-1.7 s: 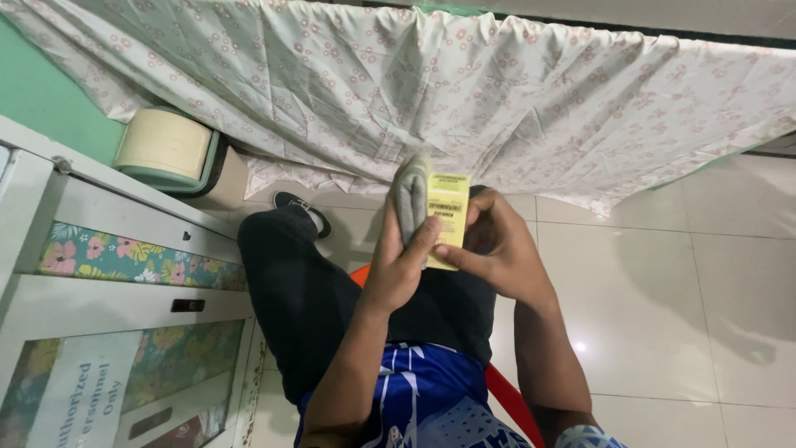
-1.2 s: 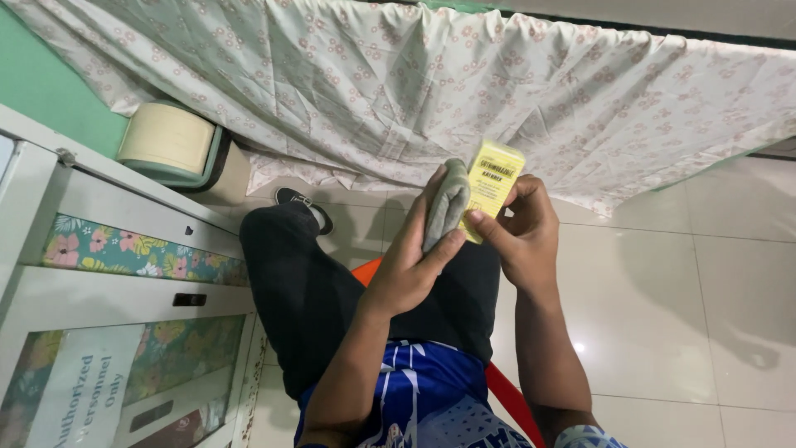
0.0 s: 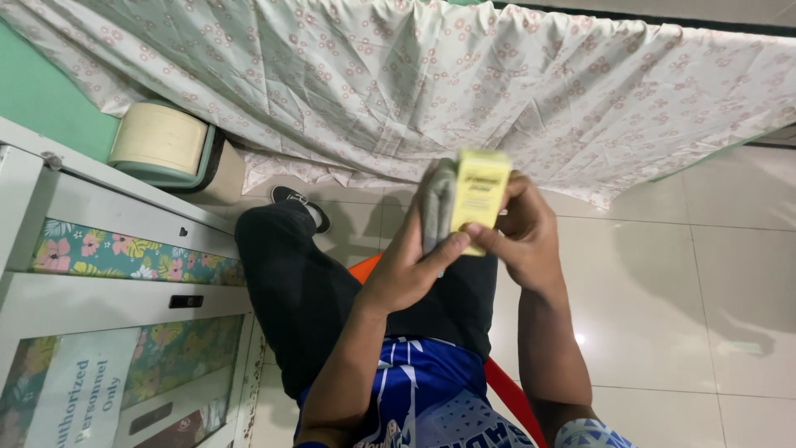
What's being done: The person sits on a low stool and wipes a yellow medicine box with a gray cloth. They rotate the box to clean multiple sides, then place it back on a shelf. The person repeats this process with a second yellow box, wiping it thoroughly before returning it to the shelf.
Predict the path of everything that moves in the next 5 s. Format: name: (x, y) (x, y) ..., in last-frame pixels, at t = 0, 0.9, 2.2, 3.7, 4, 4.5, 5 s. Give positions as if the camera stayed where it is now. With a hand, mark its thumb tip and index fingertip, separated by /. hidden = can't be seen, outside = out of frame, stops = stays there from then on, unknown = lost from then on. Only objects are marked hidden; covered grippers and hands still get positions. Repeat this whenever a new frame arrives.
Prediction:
folded gray cloth: (437, 208) (429, 207) (449, 216) (483, 222) (506, 239) (557, 312) (579, 329)
pale yellow medicine box: (479, 200) (471, 201) (493, 200) (533, 225) (521, 272) (574, 348) (600, 361)
left hand: (466, 237)/(437, 164) (450, 227)/(427, 165) (462, 238)/(448, 171) (484, 245)/(500, 178) (504, 261)/(535, 203) (549, 336)/(600, 280) (563, 379)/(627, 295)
right hand: (464, 228)/(496, 212) (460, 229)/(488, 214) (473, 229)/(508, 215) (504, 246)/(543, 247) (491, 284)/(526, 294) (541, 347)/(564, 376) (553, 354)/(578, 384)

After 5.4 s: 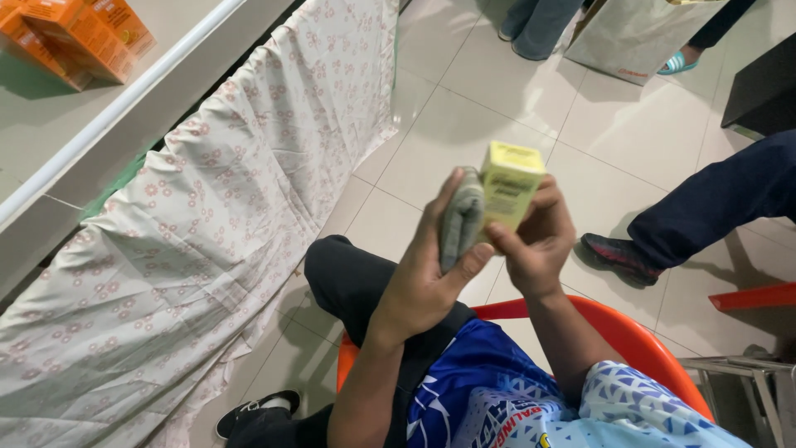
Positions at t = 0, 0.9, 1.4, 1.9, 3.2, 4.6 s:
folded gray cloth: (461, 220) (476, 219) (458, 218) (438, 218) (433, 217) (430, 219)
pale yellow medicine box: (509, 190) (530, 192) (505, 202) (481, 200) (472, 212) (470, 213)
left hand: (490, 251)/(458, 172) (497, 248)/(476, 173) (477, 241)/(452, 175) (456, 237)/(429, 177) stops
right hand: (482, 229)/(515, 223) (506, 218)/(542, 214) (487, 227)/(520, 223) (468, 222)/(500, 220) (462, 234)/(493, 231) (459, 234)/(488, 231)

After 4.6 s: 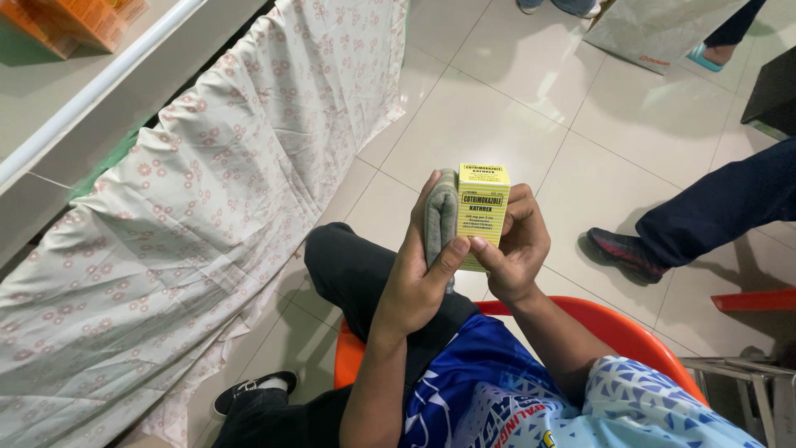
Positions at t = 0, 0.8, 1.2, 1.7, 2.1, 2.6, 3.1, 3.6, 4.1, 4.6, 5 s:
folded gray cloth: (440, 221) (406, 216) (413, 217) (351, 227) (258, 265) (192, 353) outside outside outside outside outside
pale yellow medicine box: (481, 215) (446, 230) (453, 225) (403, 215) (318, 238) (251, 294) (150, 444) outside outside hidden hidden
left hand: (461, 241)/(434, 176) (437, 239)/(403, 171) (443, 239)/(410, 169) (383, 245)/(337, 181) (290, 274)/(230, 221) (219, 349)/(152, 321) outside outside outside outside outside
right hand: (469, 237)/(500, 234) (436, 257)/(470, 248) (441, 249)/(474, 241) (392, 247)/(423, 227) (322, 277)/(333, 207) (271, 313)/(246, 271) (175, 436)/(144, 430) outside outside unknown

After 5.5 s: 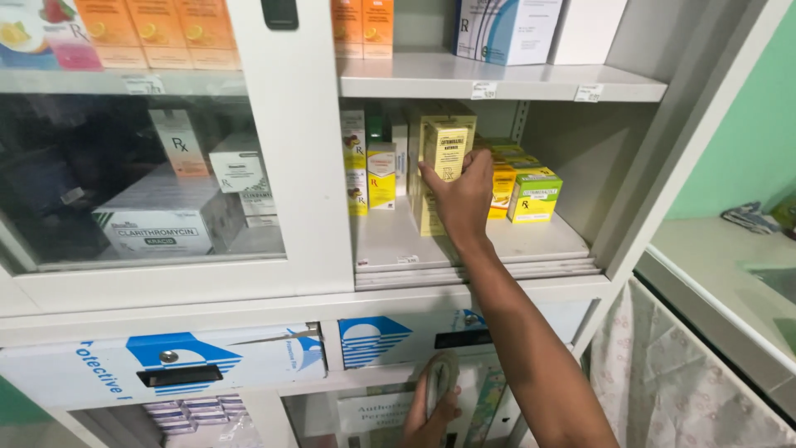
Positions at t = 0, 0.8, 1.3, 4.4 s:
folded gray cloth: (442, 383) (444, 389) (440, 387) (469, 399)
left hand: (451, 392)/(442, 361) (454, 394)/(441, 365) (454, 391)/(441, 366) (483, 417)/(475, 379)
right hand: (424, 164)/(461, 162) (427, 180)/(446, 169) (415, 189)/(454, 151) (513, 280)/(525, 253)

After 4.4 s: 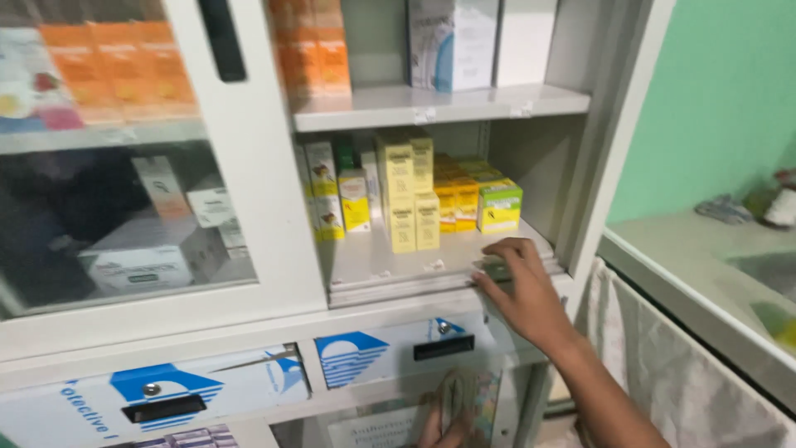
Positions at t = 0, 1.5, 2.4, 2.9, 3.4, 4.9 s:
folded gray cloth: (456, 402) outside outside outside outside outside
left hand: (471, 419)/(461, 382) outside outside/(731, 422) unknown
right hand: (478, 279)/(486, 253) outside outside outside outside outside

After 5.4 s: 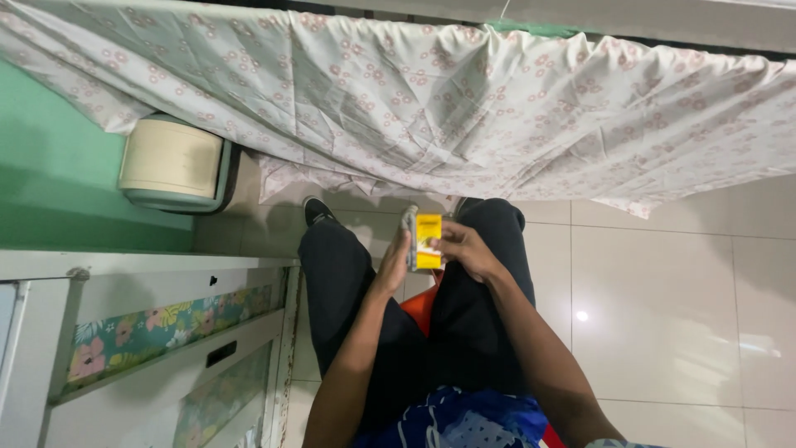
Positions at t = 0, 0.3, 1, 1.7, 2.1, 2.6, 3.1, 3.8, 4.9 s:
left hand: (410, 230)/(419, 217) (420, 235)/(422, 216) (425, 236)/(418, 216) (424, 238)/(414, 216) (423, 233)/(411, 214) (425, 236)/(417, 219) stops

